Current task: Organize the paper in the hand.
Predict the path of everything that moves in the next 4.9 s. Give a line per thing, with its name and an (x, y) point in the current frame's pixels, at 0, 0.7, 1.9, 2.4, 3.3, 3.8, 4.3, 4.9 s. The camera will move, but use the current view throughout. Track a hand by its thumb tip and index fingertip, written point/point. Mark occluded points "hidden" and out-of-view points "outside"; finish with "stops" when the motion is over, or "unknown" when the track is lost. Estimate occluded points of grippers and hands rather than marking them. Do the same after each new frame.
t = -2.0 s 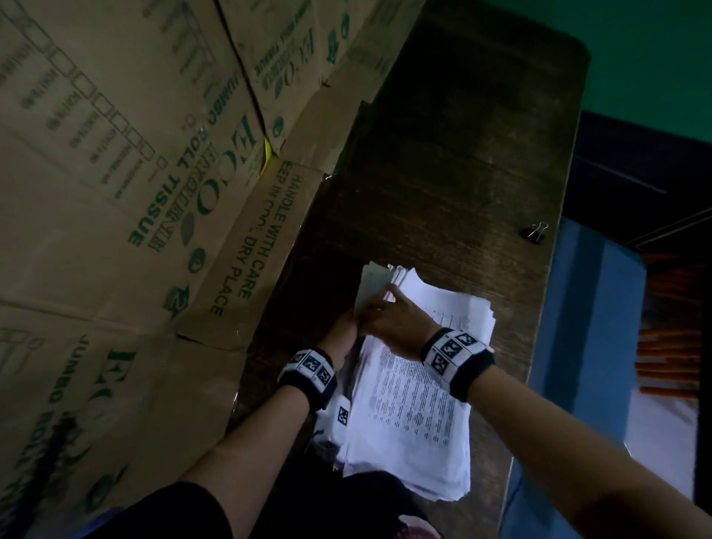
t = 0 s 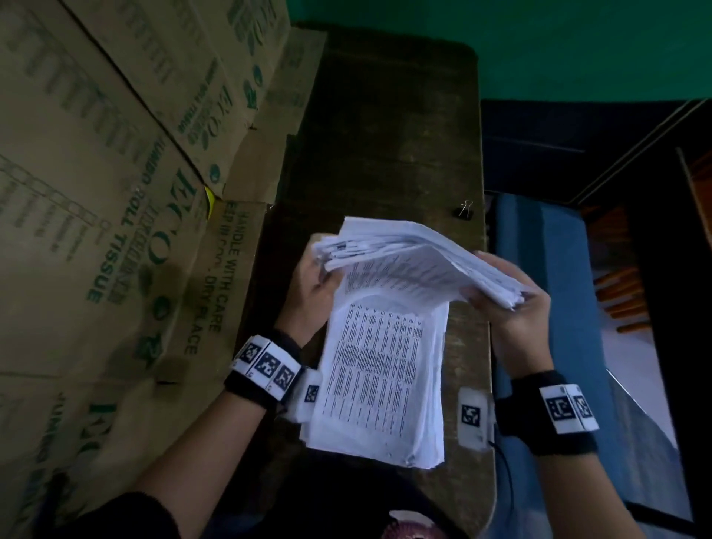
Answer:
stack of printed white paper: (389, 333) (389, 329) (392, 363) (421, 261) (408, 287) (415, 285) (382, 293) (382, 288)
left hand: (349, 264)/(344, 246) (358, 270)/(354, 248) (359, 348)/(328, 315) (353, 284)/(343, 257) (365, 285)/(346, 242) (342, 261)/(325, 200) (323, 259)/(318, 240) (308, 280)/(292, 264)
right hand: (464, 293)/(475, 263) (432, 290)/(444, 267) (412, 363)/(440, 362) (455, 303)/(464, 300) (456, 299)/(474, 256) (445, 266)/(459, 259) (469, 318)/(481, 307) (480, 298)/(463, 291)

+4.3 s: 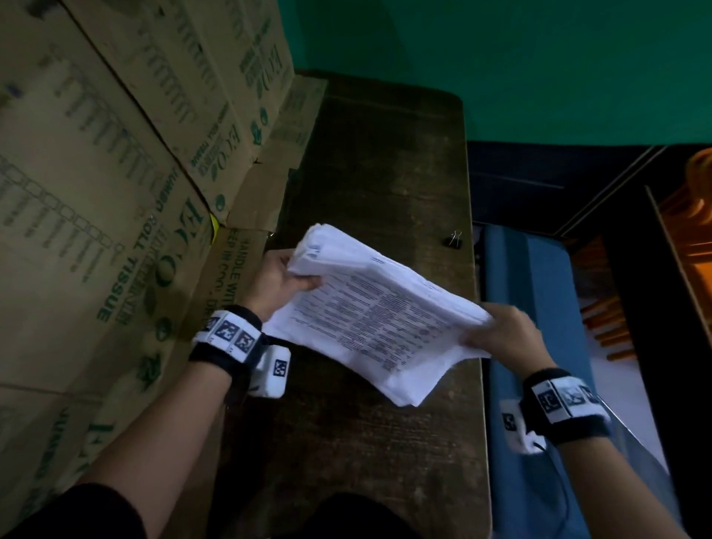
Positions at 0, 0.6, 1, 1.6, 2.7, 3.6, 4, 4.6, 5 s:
stack of printed white paper: (378, 315) (378, 311) (382, 313) (398, 306) (396, 290) (397, 283) (396, 281) (386, 278) (375, 383)
left hand: (324, 282)/(319, 264) (308, 302)/(293, 287) (307, 302)/(308, 285) (367, 314)/(355, 244) (348, 274)/(340, 258) (347, 255)/(328, 252) (345, 260)/(343, 241) (334, 275)/(320, 254) (315, 343)/(315, 339)
right hand: (460, 339)/(471, 329) (470, 321)/(454, 314) (460, 314)/(460, 314) (422, 273)/(426, 269) (451, 283)/(463, 265) (446, 291)/(449, 280) (451, 287)/(447, 279) (430, 291)/(432, 285) (411, 358)/(420, 346)

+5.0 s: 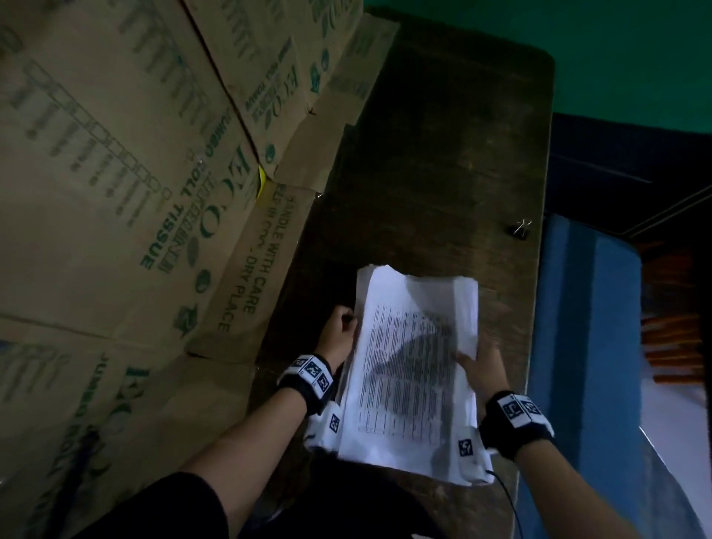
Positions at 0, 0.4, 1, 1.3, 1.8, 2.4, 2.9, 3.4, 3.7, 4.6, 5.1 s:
stack of printed white paper: (411, 372) (407, 373) (415, 377) (421, 374) (422, 376) (413, 367) (432, 380) (425, 376) (420, 378) (436, 363) (478, 309)
left hand: (353, 320)/(354, 315) (355, 337)/(357, 319) (362, 344)/(368, 342) (364, 345)/(368, 344) (363, 345)/(369, 347) (357, 337)/(368, 341) (369, 347)/(376, 346) (368, 333)/(361, 326) (389, 347)/(368, 336) (396, 377)/(388, 336) (404, 333)/(385, 294)
right hand: (453, 353)/(464, 342) (414, 348)/(387, 312) (400, 328)/(386, 329) (406, 336)/(391, 347) (402, 330)/(387, 335) (386, 332)/(365, 331) (389, 341)/(381, 334) (455, 336)/(483, 317) (457, 371)/(481, 373) (456, 375)/(472, 372) (521, 338)/(543, 319)

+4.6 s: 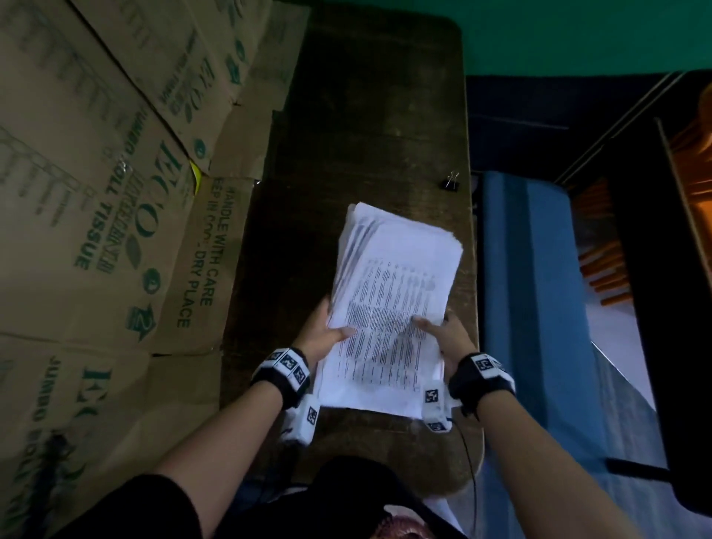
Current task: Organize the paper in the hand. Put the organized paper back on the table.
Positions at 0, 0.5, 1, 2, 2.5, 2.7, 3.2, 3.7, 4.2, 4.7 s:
stack of printed white paper: (389, 311) (405, 244) (387, 256) (391, 248) (366, 276) (374, 267) (371, 288) (383, 246) (418, 249) (413, 271)
left hand: (354, 331)/(342, 297) (348, 283)/(326, 253) (353, 242)/(338, 211) (327, 235)/(318, 184) (303, 258)/(300, 236) (301, 259)/(298, 236) (306, 265)/(302, 267) (358, 218)/(353, 201) (335, 225)/(337, 207) (341, 265)/(328, 231)
right hand: (409, 318)/(425, 315) (440, 258)/(454, 236) (429, 240)/(444, 219) (417, 231)/(426, 228) (459, 288)/(464, 277) (433, 300)/(441, 274) (448, 301)/(447, 285) (434, 275)/(438, 267) (479, 229)/(489, 230) (474, 267)/(479, 230)

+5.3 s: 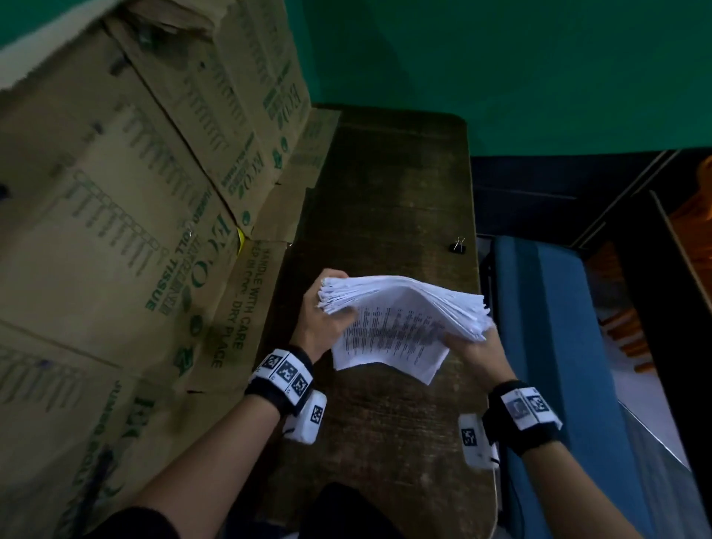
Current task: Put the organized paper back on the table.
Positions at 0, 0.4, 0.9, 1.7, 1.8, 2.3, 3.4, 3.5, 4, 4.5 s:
stack of printed white paper: (397, 322) (401, 320) (390, 309) (379, 358) (380, 358) (379, 356) (379, 362) stops
left hand: (358, 310)/(351, 287) (360, 301)/(349, 285) (354, 295)/(348, 274) (369, 373)/(362, 353) (410, 391)/(399, 382) (434, 414)/(411, 387) (327, 393)/(321, 392) (327, 397)/(325, 398) (352, 391)/(330, 386) (346, 393)/(345, 402)
right hand: (443, 335)/(443, 314) (428, 367)/(440, 364) (429, 381)/(428, 377) (436, 403)/(435, 404) (436, 404)/(435, 404) (432, 404)/(433, 404) (423, 403)/(429, 413) (421, 402)/(427, 409) (409, 400)/(431, 398) (406, 393)/(425, 411)

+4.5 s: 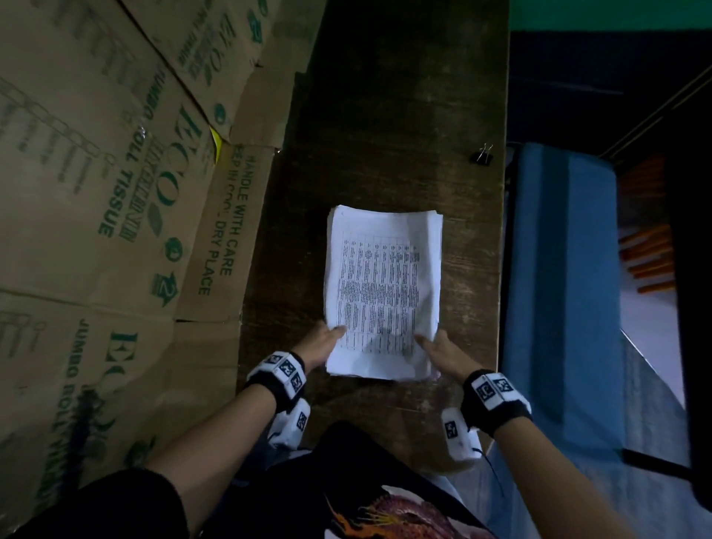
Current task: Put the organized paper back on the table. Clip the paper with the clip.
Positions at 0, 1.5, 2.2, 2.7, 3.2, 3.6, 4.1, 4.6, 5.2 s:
stack of printed white paper: (383, 293) (420, 210) (399, 291) (391, 295) stops
black binder clip: (482, 157) (482, 157) (482, 157) (482, 157) (482, 157) (474, 168) (403, 204) (407, 200) (404, 208)
left hand: (346, 325)/(346, 333) (361, 202)/(350, 176) (357, 236)/(351, 207) (353, 229)/(341, 217) (368, 219)/(364, 205) (371, 214)/(361, 212) (373, 217)/(371, 209) (374, 227)/(377, 211) (377, 232)/(381, 217)
right hand: (412, 326)/(429, 341) (470, 215)/(486, 188) (431, 248)/(450, 224) (434, 233)/(444, 232) (472, 153)/(493, 142) (479, 164)/(482, 167) (410, 205)/(413, 197) (413, 204)/(415, 197) (410, 202)/(408, 196)

